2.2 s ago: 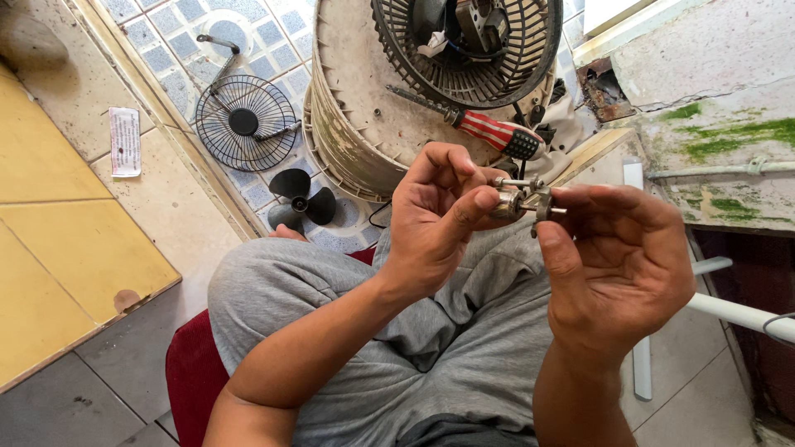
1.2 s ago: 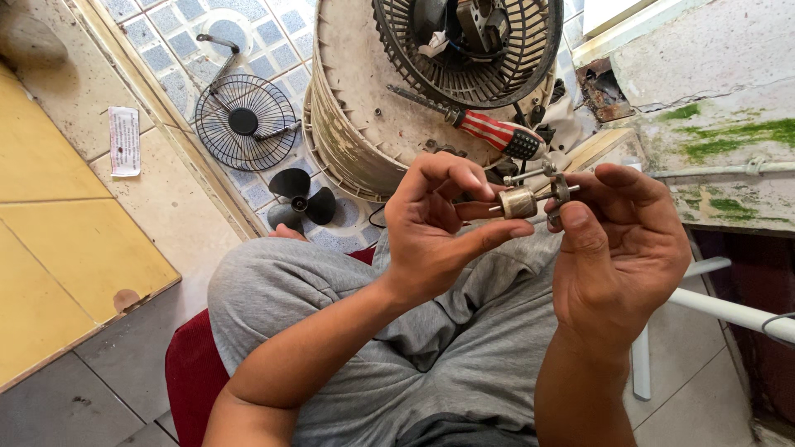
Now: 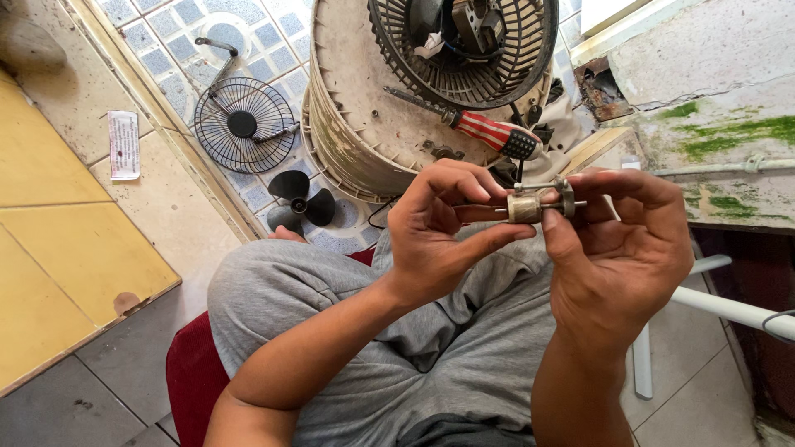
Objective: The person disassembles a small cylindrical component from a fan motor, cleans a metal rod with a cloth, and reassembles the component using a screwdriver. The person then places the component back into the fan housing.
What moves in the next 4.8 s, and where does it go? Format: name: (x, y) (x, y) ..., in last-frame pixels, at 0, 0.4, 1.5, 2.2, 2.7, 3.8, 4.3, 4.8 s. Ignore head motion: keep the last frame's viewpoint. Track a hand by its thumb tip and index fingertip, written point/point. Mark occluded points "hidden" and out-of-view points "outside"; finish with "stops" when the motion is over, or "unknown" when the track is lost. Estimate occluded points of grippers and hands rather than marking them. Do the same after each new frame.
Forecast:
left hand: (512, 233)/(481, 194) (510, 229)/(477, 191) (505, 225)/(471, 197) (503, 213)/(466, 191) (511, 219)/(483, 184) (511, 216)/(492, 154) (513, 206)/(517, 179) (506, 193)/(505, 175)
right hand: (555, 208)/(610, 174) (574, 213)/(603, 179) (551, 223)/(578, 165) (547, 219)/(586, 171) (546, 220)/(581, 180) (549, 210)/(580, 163) (550, 209)/(560, 175) (554, 194)/(552, 182)

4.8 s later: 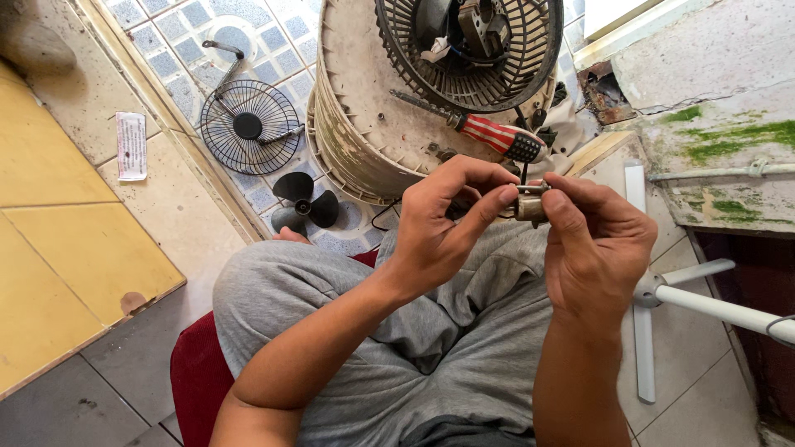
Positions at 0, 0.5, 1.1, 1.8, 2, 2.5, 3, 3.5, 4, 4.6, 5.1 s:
cylindrical metal rotor with shaft and bracket: (532, 205) (532, 206) (534, 208) (530, 202) (523, 201) (514, 192) (544, 138) (533, 118) (525, 135) (513, 144) (513, 145)
left hand: (510, 194)/(510, 177) (510, 195)/(506, 176) (514, 198)/(508, 177) (510, 193)/(507, 173) (507, 180)/(497, 172) (486, 164)/(482, 163) (384, 108)/(387, 87) (416, 108)/(443, 118) (495, 143)/(505, 104) (506, 145)/(508, 121) (500, 152)/(500, 119)
right hand: (558, 196)/(556, 183) (557, 193)/(557, 186) (557, 192)/(557, 185) (558, 187)/(556, 180) (549, 186)/(552, 172) (540, 177)/(544, 166) (576, 123)/(573, 112) (551, 139)/(559, 88) (536, 157)/(555, 104) (547, 127)/(543, 116) (554, 124)/(547, 118)

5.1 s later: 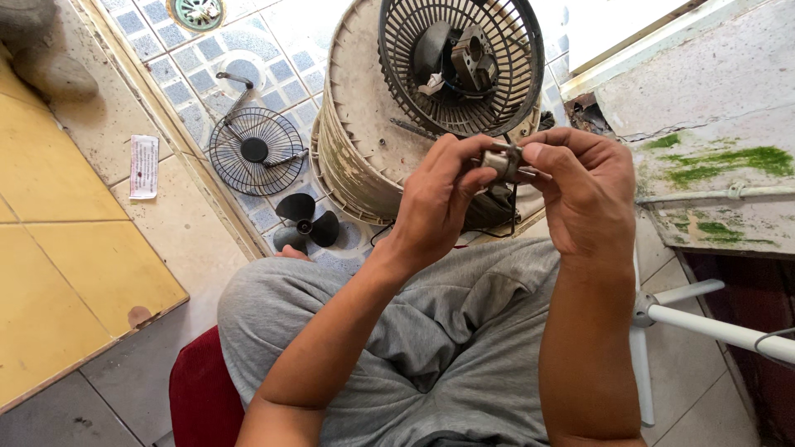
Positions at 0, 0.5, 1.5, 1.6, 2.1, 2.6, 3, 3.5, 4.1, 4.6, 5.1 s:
cylindrical metal rotor with shaft and bracket: (501, 164) (409, 106) (478, 158) (478, 156) (481, 161) (476, 158) (477, 155) (484, 158) (491, 162) (489, 161) (538, 150)
left hand: (489, 170)/(488, 141) (385, 118)/(413, 102) (467, 161)/(471, 131) (467, 159)/(471, 131) (469, 166)/(471, 143) (453, 155)/(475, 143) (450, 151)/(479, 143) (464, 159)/(482, 144) (470, 165)/(491, 144) (472, 163)/(482, 141) (442, 145)/(463, 101)
right hand: (537, 145)/(531, 140) (479, 158)/(487, 154) (497, 169)/(500, 143) (503, 170)/(507, 144) (512, 177)/(516, 155) (498, 190)/(523, 154) (509, 175)/(519, 163) (527, 168)/(528, 166) (525, 181)/(541, 169) (488, 182)/(532, 174) (548, 164)/(552, 140)

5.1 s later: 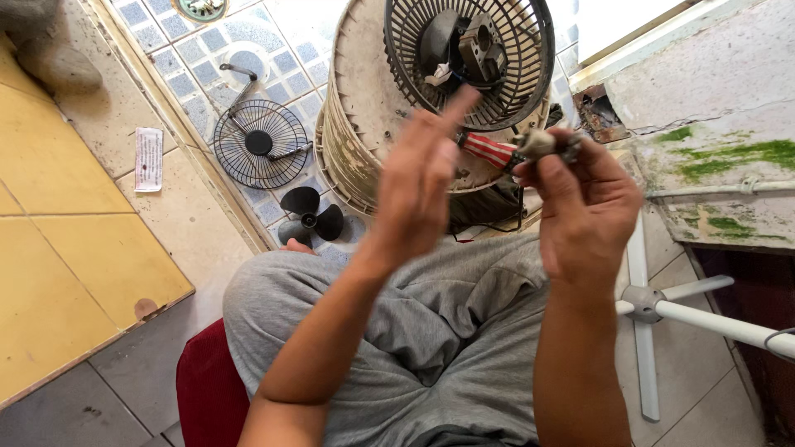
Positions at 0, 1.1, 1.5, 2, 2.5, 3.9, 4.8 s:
cylindrical metal rotor with shaft and bracket: (542, 145) (538, 142) (533, 147) (531, 134) (553, 98) (513, 50) (503, 60)
black plastic fan housing grille: (468, 53) (468, 53) (468, 53) (468, 53) (468, 53) (481, 40) (468, 53)
left hand: (444, 140)/(465, 96) (460, 151)/(446, 127) (510, 170)/(496, 110) (511, 151)/(519, 116) (498, 117)/(512, 10) (470, 56)/(470, 12) (474, 83)/(463, 35)
right hand: (551, 159)/(556, 135) (555, 153)/(554, 132) (550, 156)/(550, 132) (540, 170)/(565, 113) (552, 110)/(556, 86) (497, 43)/(515, 55) (514, 55)/(523, 57)

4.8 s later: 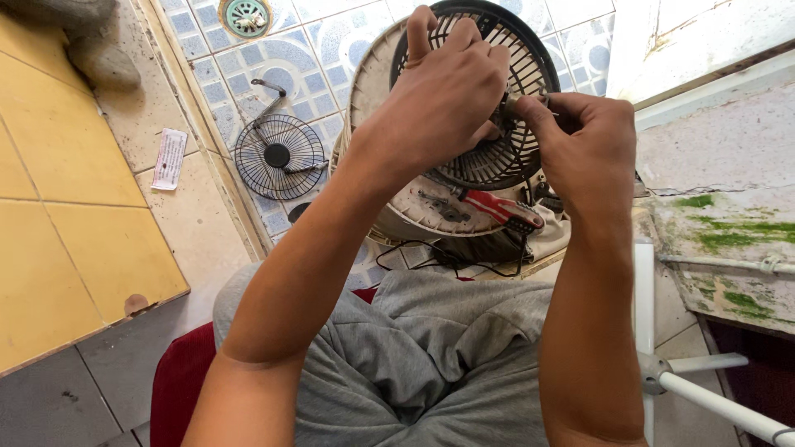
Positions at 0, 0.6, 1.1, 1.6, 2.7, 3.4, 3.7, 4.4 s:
cylindrical metal rotor with shaft and bracket: (511, 108) (510, 98) (512, 98) (513, 100) (515, 85) (497, 86) (503, 84) (487, 73)
black plastic fan housing grille: (478, 97) (477, 93) (478, 93) (481, 98) (478, 93) (471, 87) (467, 85) (464, 86)
blocky metal motor stator: hidden hidden hidden hidden (531, 81) (510, 76) (515, 72) (494, 61)
left hand: (482, 125)/(476, 80) (502, 124)/(486, 71) (500, 124)/(487, 70) (499, 125)/(486, 72) (441, 105)/(445, 52) (427, 118)/(436, 96) (432, 119)/(439, 98) (436, 120)/(440, 103)
right hand: (521, 104)/(531, 107) (521, 99)/(532, 100) (524, 106)/(524, 87) (513, 125)/(524, 80) (522, 126)/(521, 65) (517, 124)/(503, 65) (533, 110)/(509, 59) (517, 91)/(518, 52)

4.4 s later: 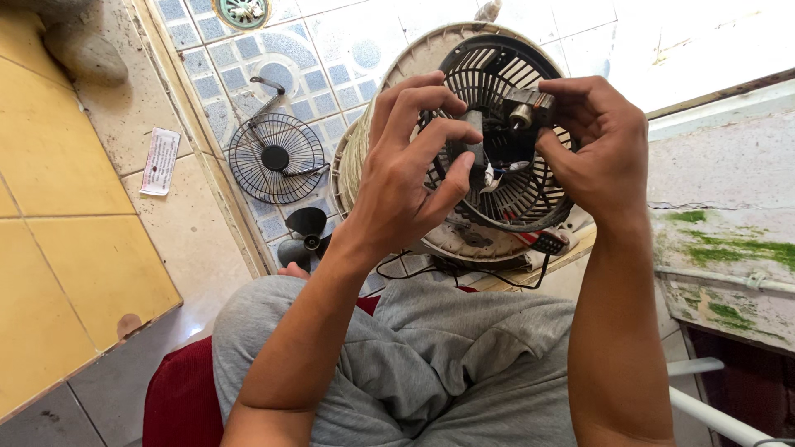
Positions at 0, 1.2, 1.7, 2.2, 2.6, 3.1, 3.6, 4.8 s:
cylindrical metal rotor with shaft and bracket: (520, 117) (514, 130) stops
blocky metal motor stator: (530, 107) (529, 122) (524, 129) stops
small metal bearing bracket: (472, 235) (472, 235) (472, 235) (475, 237) (557, 244) (578, 204) (540, 205) (519, 188)
left hand: (465, 159)/(469, 143) (463, 160)/(466, 142) (469, 154)/(471, 129) (467, 155)/(472, 128) (468, 141)/(463, 122) (497, 196)/(485, 156) (526, 208)/(528, 176) (523, 223)/(520, 151)
right hand: (540, 125)/(544, 88) (536, 147)/(552, 112) (512, 251)/(533, 239) (474, 256)/(493, 234) (552, 260)/(568, 258) (595, 227)/(598, 207) (572, 216)/(556, 203) (528, 214)/(561, 190)

